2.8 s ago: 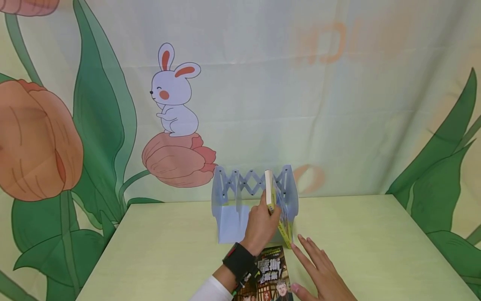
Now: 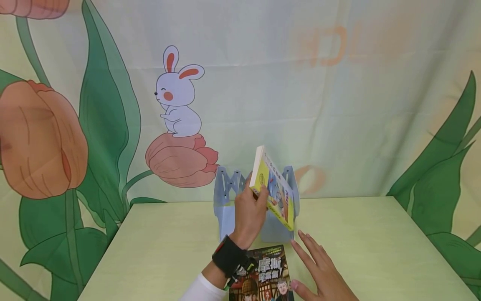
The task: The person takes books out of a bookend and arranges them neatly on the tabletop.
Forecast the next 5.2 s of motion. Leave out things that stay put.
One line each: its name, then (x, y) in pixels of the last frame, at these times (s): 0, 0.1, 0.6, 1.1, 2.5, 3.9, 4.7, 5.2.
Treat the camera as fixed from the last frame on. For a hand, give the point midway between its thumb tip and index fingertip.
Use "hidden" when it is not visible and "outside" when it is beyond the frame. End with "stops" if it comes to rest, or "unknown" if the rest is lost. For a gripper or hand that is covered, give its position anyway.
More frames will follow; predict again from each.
yellow and white illustrated book: (274, 190) (273, 189) (270, 187) (267, 185) (254, 191) (244, 213) (247, 230) (248, 238)
left hand: (255, 174) (254, 174) (251, 173) (247, 172) (234, 183) (221, 197) (221, 205) (220, 206)

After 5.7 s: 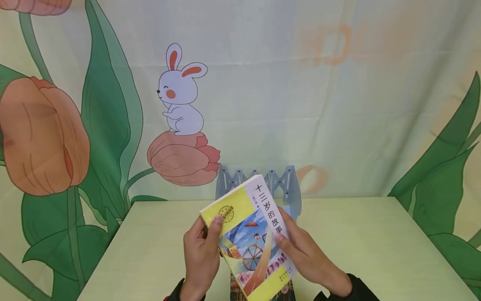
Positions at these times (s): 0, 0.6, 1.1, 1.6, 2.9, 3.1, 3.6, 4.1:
yellow and white illustrated book: (250, 240) (252, 241) (253, 238) (259, 228) (265, 243) (265, 248) (263, 255) (264, 264)
left hand: (220, 204) (221, 204) (223, 208) (228, 219) (233, 221) (231, 224) (231, 231) (233, 240)
right hand: (267, 213) (269, 214) (273, 213) (280, 208) (280, 220) (279, 223) (277, 229) (277, 238)

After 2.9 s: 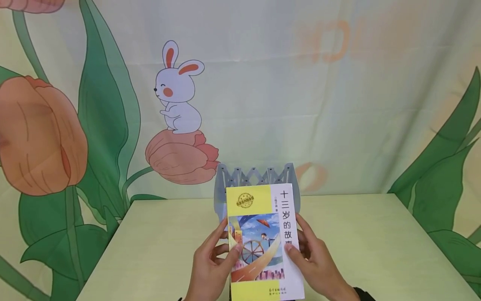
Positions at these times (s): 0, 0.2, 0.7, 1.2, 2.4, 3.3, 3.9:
yellow and white illustrated book: (264, 242) (264, 246) (261, 254) (263, 262) (262, 273) (262, 277) (263, 279)
left hand: (231, 220) (230, 223) (230, 230) (232, 239) (232, 250) (234, 255) (233, 259)
right hand: (279, 219) (278, 222) (276, 228) (276, 236) (271, 248) (270, 253) (270, 259)

